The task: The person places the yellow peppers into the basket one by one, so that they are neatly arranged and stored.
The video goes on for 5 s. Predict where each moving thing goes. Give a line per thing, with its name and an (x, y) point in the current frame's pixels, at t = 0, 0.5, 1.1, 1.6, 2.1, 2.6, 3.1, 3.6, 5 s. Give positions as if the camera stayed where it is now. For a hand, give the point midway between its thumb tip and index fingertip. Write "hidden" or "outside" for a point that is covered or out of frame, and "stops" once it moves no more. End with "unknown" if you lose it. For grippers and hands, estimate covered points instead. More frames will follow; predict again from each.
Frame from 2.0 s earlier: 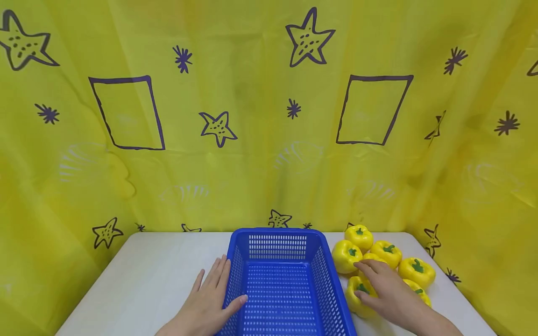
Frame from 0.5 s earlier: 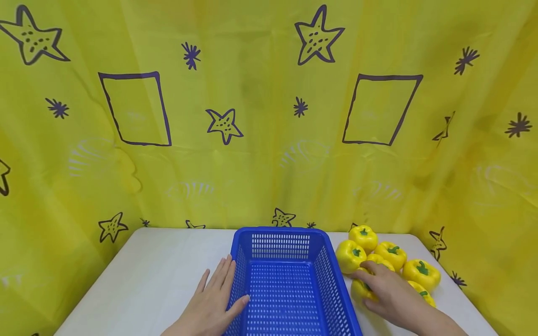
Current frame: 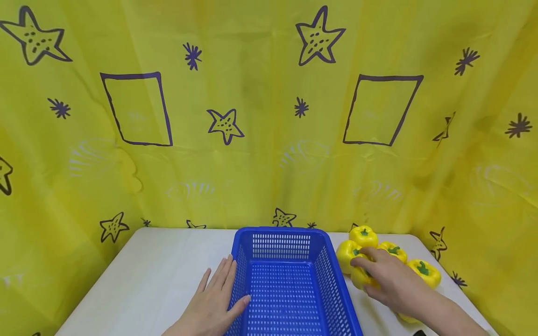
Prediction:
yellow bell pepper: (363, 275) (350, 261) (325, 256) (312, 256) (295, 257) (282, 258) (277, 259) stops
right hand: (360, 278) (347, 267) (321, 260) (307, 261) (289, 261) (277, 262) (272, 259) stops

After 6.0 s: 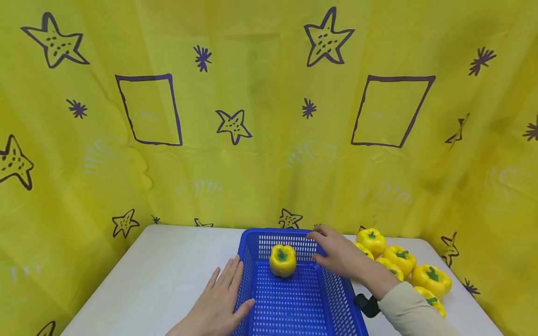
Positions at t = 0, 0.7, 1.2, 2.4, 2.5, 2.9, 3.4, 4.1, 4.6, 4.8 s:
yellow bell pepper: (361, 254) (361, 254) (356, 260) (354, 254) (353, 251) (352, 242) (351, 235) (343, 232) (327, 236) (322, 238)
right hand: (313, 247) (346, 245) (354, 254) (349, 254) (349, 252) (349, 243) (352, 232) (341, 229) (323, 233) (319, 236)

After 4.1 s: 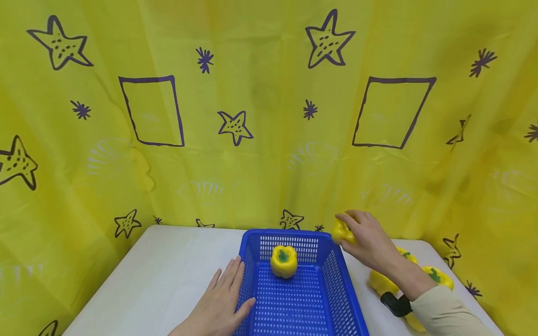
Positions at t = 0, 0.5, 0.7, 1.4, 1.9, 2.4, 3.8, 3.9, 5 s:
yellow bell pepper: (344, 232) (328, 236) (323, 239) (312, 254) (310, 262) stops
right hand: (342, 230) (324, 234) (320, 237) (310, 252) (307, 259) (307, 259) (357, 250) (359, 251) (381, 272)

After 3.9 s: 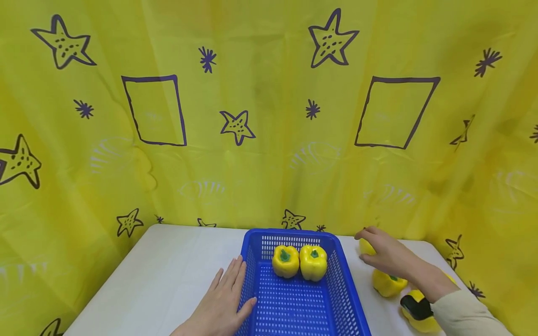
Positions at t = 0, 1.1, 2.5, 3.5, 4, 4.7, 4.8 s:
yellow bell pepper: (388, 279) (388, 279) (386, 284) (376, 272) (373, 266) (366, 258) (364, 256)
right hand: (361, 251) (383, 272) (377, 281) (371, 272) (371, 267) (358, 256) (357, 254)

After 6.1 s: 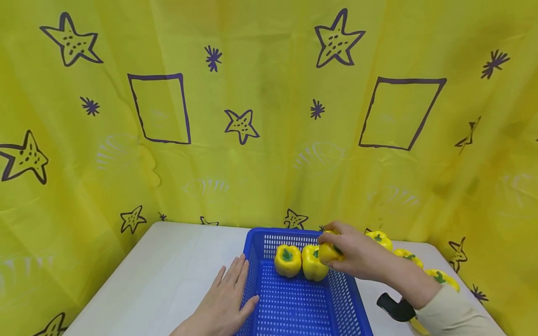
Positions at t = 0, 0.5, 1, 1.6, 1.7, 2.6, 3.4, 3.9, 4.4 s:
yellow bell pepper: (331, 253) (315, 264) (302, 272) (289, 281) (288, 282) (286, 287) stops
right hand: (327, 256) (313, 266) (297, 278) (282, 287) (281, 289) (277, 299) (289, 281) (316, 267) (338, 264)

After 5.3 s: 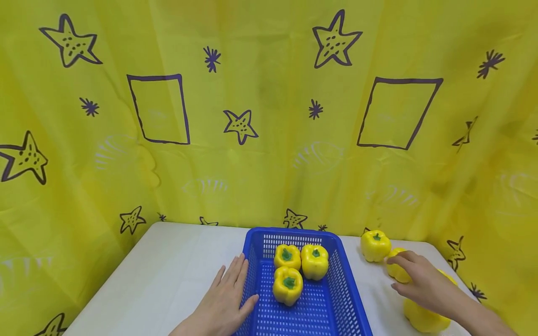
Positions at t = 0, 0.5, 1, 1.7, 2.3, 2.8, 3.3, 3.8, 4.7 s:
yellow bell pepper: (426, 312) (426, 312) (426, 312) (425, 311) (420, 309) (405, 289) (387, 272) (374, 262) (346, 264)
right hand: (393, 279) (416, 296) (413, 306) (414, 303) (408, 303) (399, 282) (383, 268) (366, 260) (340, 262)

